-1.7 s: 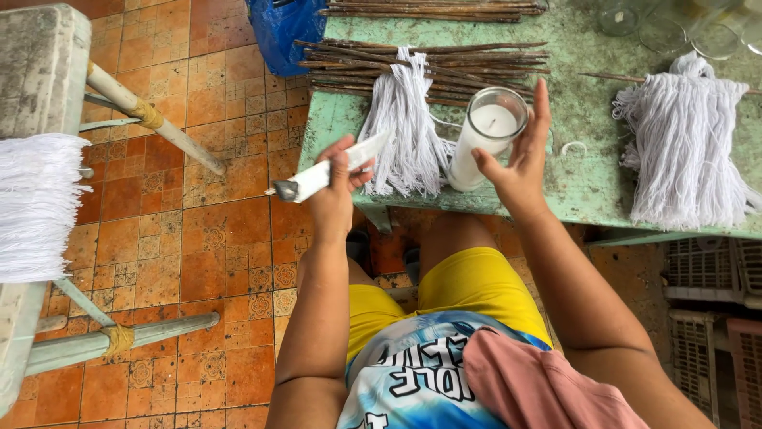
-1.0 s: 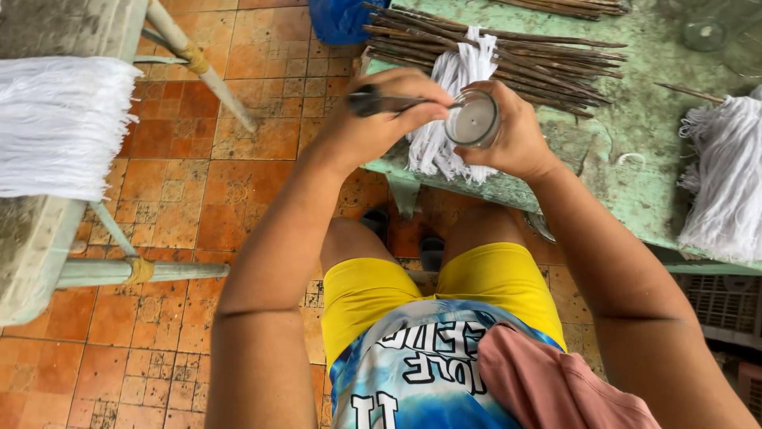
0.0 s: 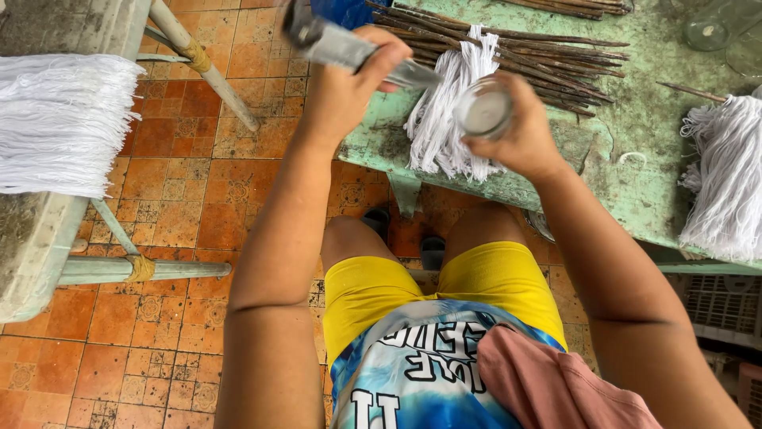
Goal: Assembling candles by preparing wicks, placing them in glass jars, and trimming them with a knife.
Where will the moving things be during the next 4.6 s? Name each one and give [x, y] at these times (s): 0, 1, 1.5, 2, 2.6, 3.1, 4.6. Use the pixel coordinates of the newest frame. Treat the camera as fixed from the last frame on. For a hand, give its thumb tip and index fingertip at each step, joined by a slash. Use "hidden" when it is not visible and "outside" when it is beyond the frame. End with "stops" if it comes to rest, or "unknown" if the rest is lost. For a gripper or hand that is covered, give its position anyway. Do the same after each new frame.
metal knife with black handle stub: [363, 55] [414, 153] [459, 183] [435, 193] [392, 189] [509, 183] [519, 175]
white candle in tall glass jar: [486, 114] [552, 114] [556, 115] [556, 115] [555, 114] [595, 168] [584, 176]
left hand: [398, 52]/[404, 54] [425, 142]/[432, 141] [479, 176]/[485, 175] [456, 191]/[464, 193] [409, 183]/[413, 181] [528, 178]/[547, 162] [538, 164]/[556, 152]
right hand: [465, 140]/[484, 81] [526, 129]/[629, 66] [519, 199]/[523, 200] [623, 295]/[600, 249] [537, 128]/[600, 48] [553, 169]/[641, 152] [534, 170]/[619, 156]

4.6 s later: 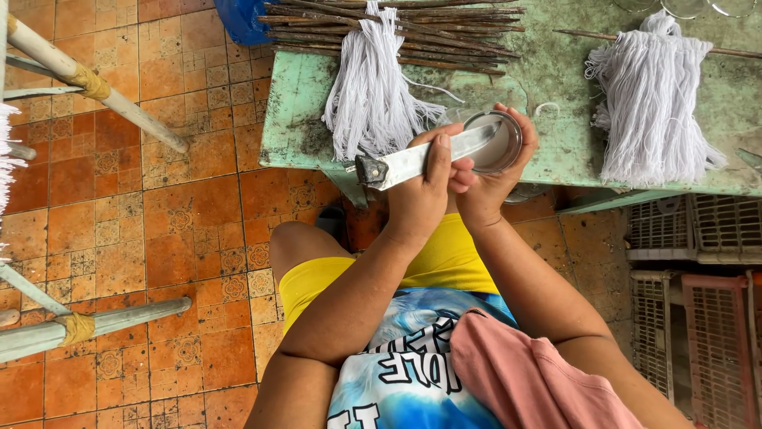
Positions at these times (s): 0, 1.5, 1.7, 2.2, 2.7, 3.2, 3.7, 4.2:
metal knife with black handle stub: [426, 154] [429, 158] [427, 157] [426, 161] [429, 164] [429, 163] [449, 156] [391, 93]
white candle in tall glass jar: [486, 142] [478, 141] [477, 141] [476, 145] [471, 153] [467, 162] [463, 169] [475, 109]
left hand: [440, 139]/[456, 123] [446, 141]/[461, 135] [448, 143]/[461, 137] [454, 147]/[464, 143] [460, 157]/[467, 155] [460, 168]/[465, 167] [468, 177]/[463, 192] [441, 95]/[453, 79]
right hand: [442, 144]/[514, 116] [438, 159]/[502, 115] [438, 164]/[499, 117] [441, 172]/[492, 119] [443, 196]/[476, 131] [442, 200]/[470, 142] [443, 209]/[462, 152] [456, 140]/[486, 72]

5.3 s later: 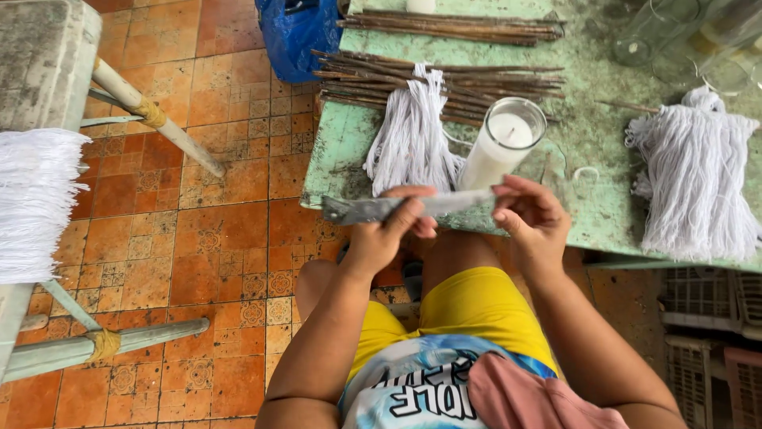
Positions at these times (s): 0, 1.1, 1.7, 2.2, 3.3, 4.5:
metal knife with black handle stub: [408, 206] [337, 155] [435, 131] [442, 132] [476, 113] [489, 131]
white candle in tall glass jar: [499, 145] [467, 140] [458, 143] [455, 140] [459, 142] [467, 154]
left hand: [426, 208]/[436, 190] [383, 154]/[384, 124] [447, 122]/[466, 131] [432, 119]/[455, 129] [459, 117]/[465, 119] [465, 123]/[503, 121]
right hand: [489, 212]/[508, 180] [449, 168]/[456, 100] [462, 171]/[449, 133] [463, 172]/[449, 131] [445, 170]/[447, 124] [445, 169]/[451, 110]

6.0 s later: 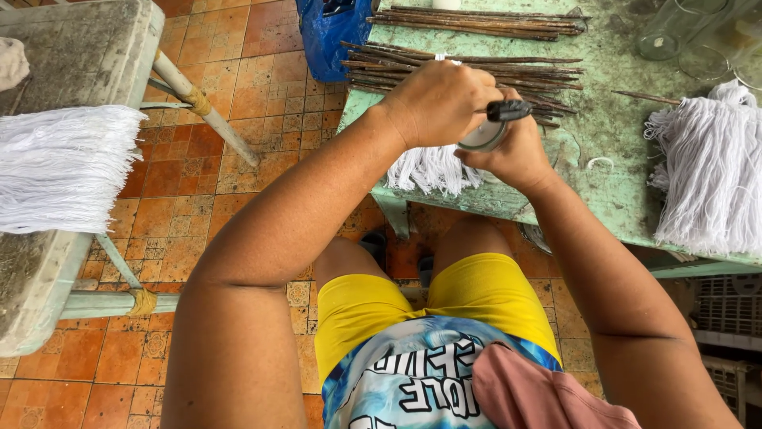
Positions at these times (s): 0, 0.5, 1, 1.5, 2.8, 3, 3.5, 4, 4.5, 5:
metal knife with black handle stub: [501, 112] [507, 99] [459, 63] [362, 124] [414, 134] [459, 105] [479, 89] [490, 88] [483, 82] [484, 86]
white candle in tall glass jar: [482, 135] [481, 138] [527, 136] [588, 132] [501, 143] [486, 139] [477, 138] [473, 138] stops
left hand: [482, 111]/[490, 107] [480, 110]/[479, 119] [494, 71]/[502, 72] [385, 114]/[385, 110] [469, 134]/[475, 122] [486, 109]/[491, 109] [473, 103]/[455, 94] [476, 104]/[466, 96] [465, 106]/[454, 97] [466, 108]/[453, 99]
right hand: [461, 153]/[487, 109] [451, 151]/[493, 104] [493, 134]/[558, 98] [660, 122]/[613, 112] [468, 167]/[504, 108] [469, 151]/[479, 108] [461, 144]/[459, 106] [454, 148]/[451, 107] [448, 151]/[450, 128] [450, 150]/[449, 113]

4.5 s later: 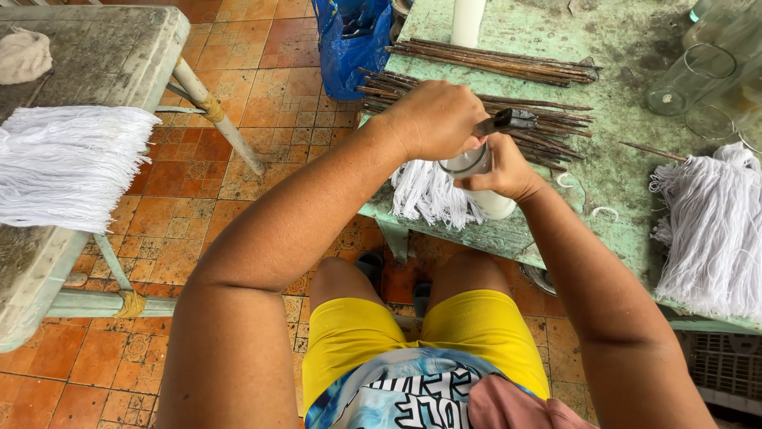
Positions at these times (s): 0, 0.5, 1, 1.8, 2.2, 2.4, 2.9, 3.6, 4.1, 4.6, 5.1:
metal knife with black handle stub: [498, 122] [498, 125] [499, 122] [503, 123] [440, 80] [339, 121] [376, 170] [389, 193] [469, 185] [523, 218] [458, 179]
white candle in tall glass jar: [480, 175] [482, 175] [481, 175] [479, 180] [486, 178] [522, 176] [521, 180] [521, 180] [528, 193] [536, 223] [528, 221]
left hand: [478, 143]/[468, 133] [479, 145]/[467, 135] [479, 142]/[471, 133] [476, 145]/[465, 138] [459, 116]/[456, 115] [376, 138]/[380, 133] [402, 170]/[405, 166] [419, 194]/[427, 184] [511, 186]/[518, 172] [547, 215]/[550, 215] [521, 194]/[532, 187]
right hand: [457, 184]/[461, 161] [460, 183]/[461, 147] [460, 182]/[462, 158] [455, 188]/[464, 175] [469, 188]/[472, 137] [501, 175]/[531, 127] [552, 207]/[641, 147] [553, 272]/[587, 208] [493, 210]/[547, 169] [505, 247]/[546, 193] [498, 249]/[540, 198]

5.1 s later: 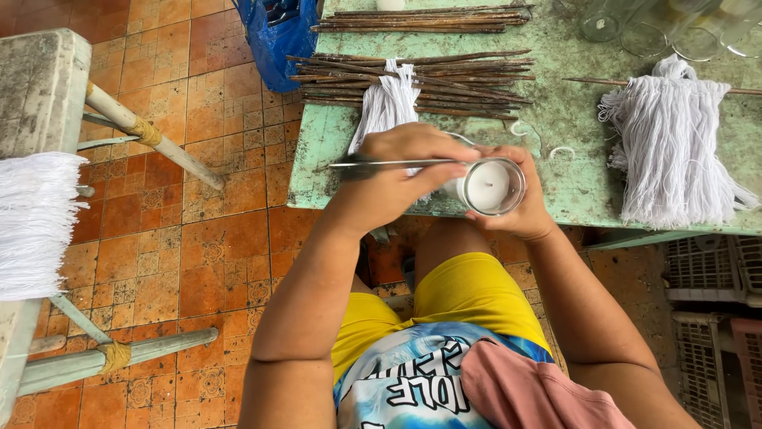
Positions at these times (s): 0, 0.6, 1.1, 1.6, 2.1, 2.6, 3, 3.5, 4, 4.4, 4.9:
metal knife with black handle stub: [399, 163] [281, 186] [320, 163] [324, 127] [367, 121] [377, 149] [419, 141] [436, 129] [432, 123] [429, 115] [417, 109]
white candle in tall glass jar: [486, 186] [535, 141] [461, 159] [434, 145] [432, 145] [410, 162] stops
left hand: [466, 166]/[475, 156] [305, 176]/[304, 161] [372, 156]/[377, 142] [321, 116]/[325, 92] [370, 104]/[376, 82] [418, 155]/[409, 147] [438, 152]/[415, 144] [438, 147]/[410, 140] [439, 143]/[408, 141] [435, 136]/[403, 139] [429, 128]/[399, 142]
right hand: [465, 218]/[495, 157] [613, 109]/[563, 107] [450, 182]/[445, 114] [431, 167]/[429, 106] [409, 175]/[438, 108] [390, 182]/[419, 123] [386, 180]/[418, 130] [384, 177]/[414, 137] [385, 178]/[412, 150] [380, 176]/[413, 139] [380, 174]/[415, 134]

